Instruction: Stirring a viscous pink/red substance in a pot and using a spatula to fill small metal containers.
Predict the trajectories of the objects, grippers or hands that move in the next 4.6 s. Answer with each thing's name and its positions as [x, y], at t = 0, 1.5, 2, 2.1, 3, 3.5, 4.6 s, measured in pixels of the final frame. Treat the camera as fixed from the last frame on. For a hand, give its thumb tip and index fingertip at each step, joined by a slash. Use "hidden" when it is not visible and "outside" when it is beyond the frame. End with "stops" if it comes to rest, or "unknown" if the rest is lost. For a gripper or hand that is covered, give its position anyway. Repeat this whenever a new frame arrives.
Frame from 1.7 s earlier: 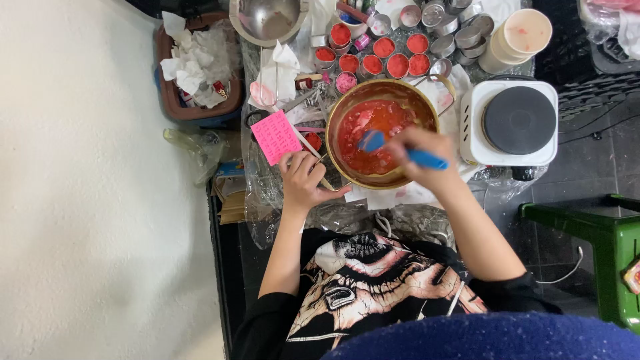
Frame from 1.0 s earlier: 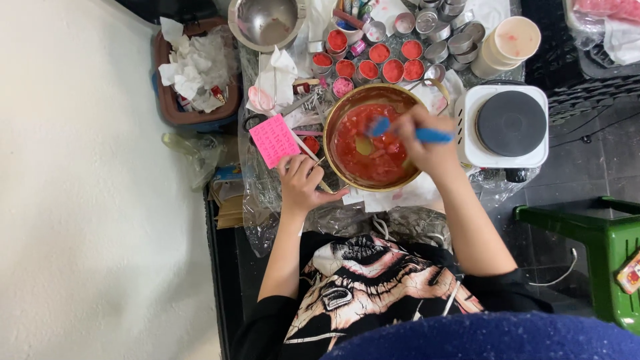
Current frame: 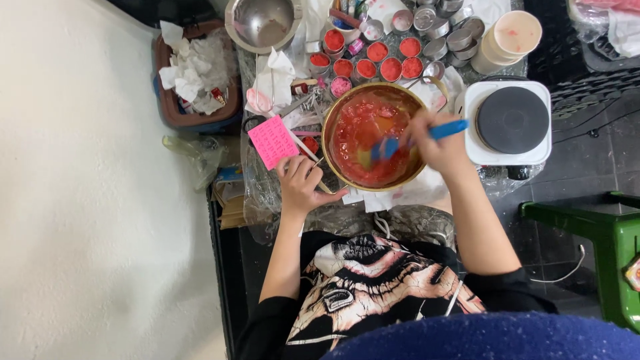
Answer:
blue silicone spatula: [418, 138] [418, 118] [406, 133] [423, 115] [427, 123] [410, 151] [395, 142]
right hand: [413, 123]/[408, 138] [413, 101]/[408, 119] [396, 119]/[395, 136] [416, 94]/[414, 116] [420, 99]/[413, 118] [398, 141]/[394, 155] [381, 136]/[384, 145]

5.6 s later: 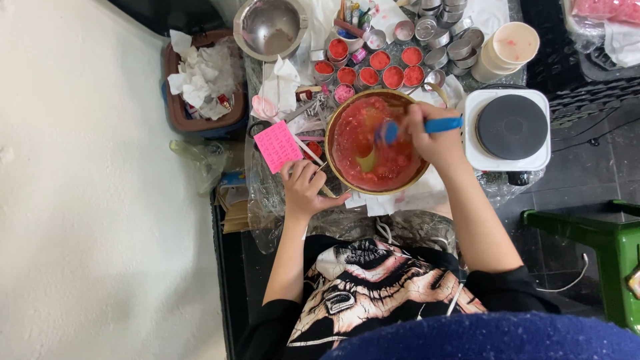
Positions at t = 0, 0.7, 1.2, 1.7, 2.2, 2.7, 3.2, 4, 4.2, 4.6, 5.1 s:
blue silicone spatula: [418, 127] [396, 145] [437, 120] [443, 122] [455, 136] [438, 107] [440, 99] [388, 82] [366, 90] [341, 131] [385, 122]
left hand: [351, 191]/[320, 181] [351, 190]/[321, 181] [353, 191]/[322, 182] [351, 190]/[321, 180] [351, 190]/[321, 179] [344, 190]/[323, 179] [335, 177]/[313, 154] [324, 180]/[320, 151] stops
right hand: [411, 106]/[405, 126] [382, 136]/[384, 151] [426, 106]/[423, 112] [425, 129]/[427, 120] [434, 130]/[445, 128] [418, 111]/[430, 108] [423, 104]/[428, 97] [379, 88]/[381, 84] [361, 98]/[359, 92] [337, 141]/[336, 136] [379, 121]/[377, 122]

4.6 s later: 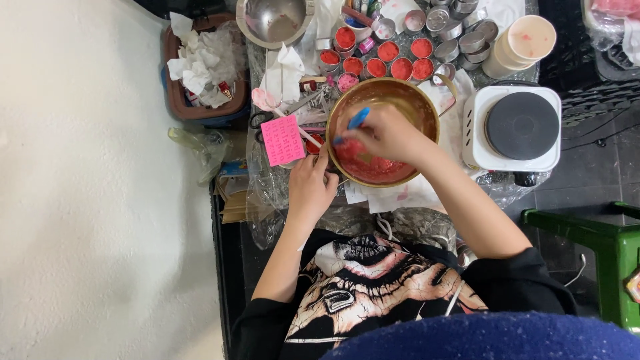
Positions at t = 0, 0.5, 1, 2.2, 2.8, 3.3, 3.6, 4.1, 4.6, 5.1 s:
blue silicone spatula: [351, 126] [396, 119] [390, 140] [449, 118] [438, 126] [433, 144] [440, 140] [451, 132] [468, 127] [459, 127]
left hand: [327, 173]/[325, 143] [332, 171]/[327, 144] [344, 168]/[325, 144] [351, 195]/[323, 173] [353, 197]/[324, 178] stops
right hand: [347, 136]/[345, 131] [391, 118]/[389, 119] [382, 141]/[378, 151] [438, 119]/[442, 116] [428, 129]/[434, 123] [421, 135]/[426, 139] [426, 132]/[426, 148] [449, 126]/[449, 127] [464, 116]/[459, 119] [454, 134]/[455, 126]

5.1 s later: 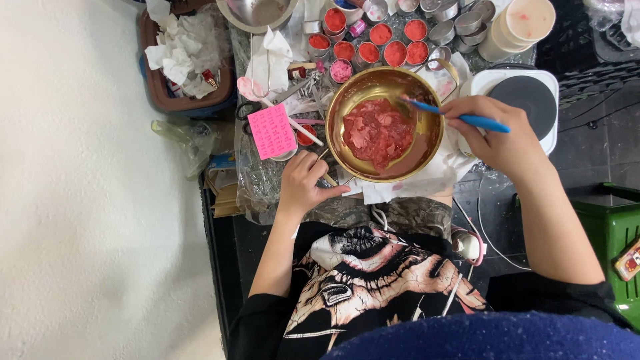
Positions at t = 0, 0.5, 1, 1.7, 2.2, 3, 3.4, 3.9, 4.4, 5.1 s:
blue silicone spatula: [455, 115] [445, 130] [441, 133] [416, 142] [427, 166] [401, 145] [394, 135] [394, 121] [397, 117] [395, 128]
right hand: [450, 122]/[452, 113] [436, 133]/[442, 128] [434, 123]/[439, 131] [415, 131]/[420, 134] [419, 153]/[421, 164] [402, 138]/[404, 138] [388, 126]/[388, 128] [387, 111]/[389, 114] [393, 105]/[394, 107] [389, 113]/[395, 115]

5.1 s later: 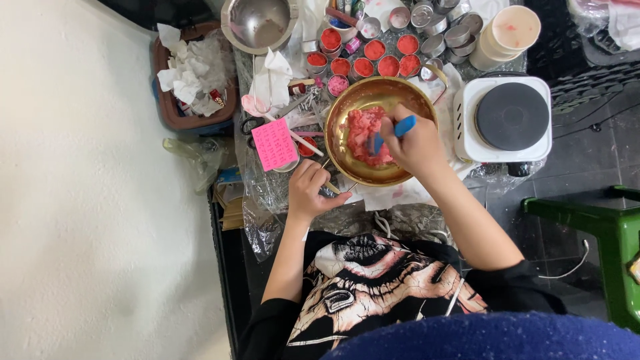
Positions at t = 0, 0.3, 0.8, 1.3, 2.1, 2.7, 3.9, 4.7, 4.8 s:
blue silicone spatula: [391, 135] [377, 133] [389, 114] [454, 117] [452, 150] [437, 165] [452, 112] [415, 146] [393, 154]
right hand: [385, 121]/[390, 123] [369, 121]/[375, 120] [383, 110]/[384, 105] [453, 96]/[445, 109] [458, 130]/[445, 143] [433, 151]/[431, 162] [436, 102]/[438, 106] [398, 138]/[398, 149] [385, 145]/[388, 153]

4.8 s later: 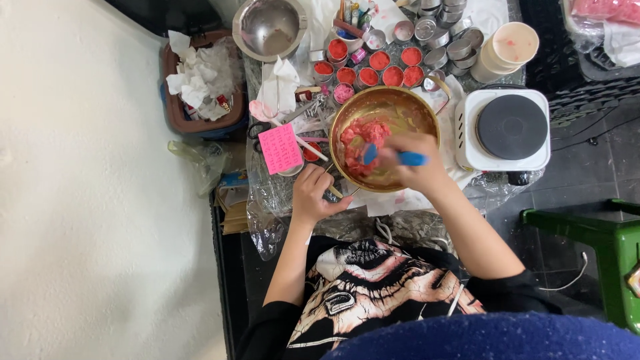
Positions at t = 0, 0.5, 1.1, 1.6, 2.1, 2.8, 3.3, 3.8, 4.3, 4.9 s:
blue silicone spatula: [394, 156] [405, 156] [426, 148] [429, 150] [423, 127] [473, 134] [421, 125] [403, 128] [389, 128] [388, 123]
small metal tealight cup: [375, 39] [375, 39] [375, 39] [375, 39] [387, 34] [405, 27] [298, 152] [311, 150] [316, 151] [321, 148]
left hand: [351, 194]/[327, 185] [350, 193]/[325, 185] [351, 194]/[327, 185] [353, 205]/[334, 173] [399, 49]/[403, 44] [401, 48]/[400, 20] [309, 159]/[292, 142] [321, 159]/[304, 137] [328, 160]/[308, 142] [332, 160]/[311, 139]
right hand: [387, 147]/[389, 156] [394, 152]/[397, 161] [417, 135]/[412, 150] [434, 131]/[426, 150] [424, 127]/[433, 115] [476, 132]/[490, 122] [419, 123]/[436, 111] [415, 121]/[423, 113] [399, 123]/[405, 115] [403, 115]/[403, 110]

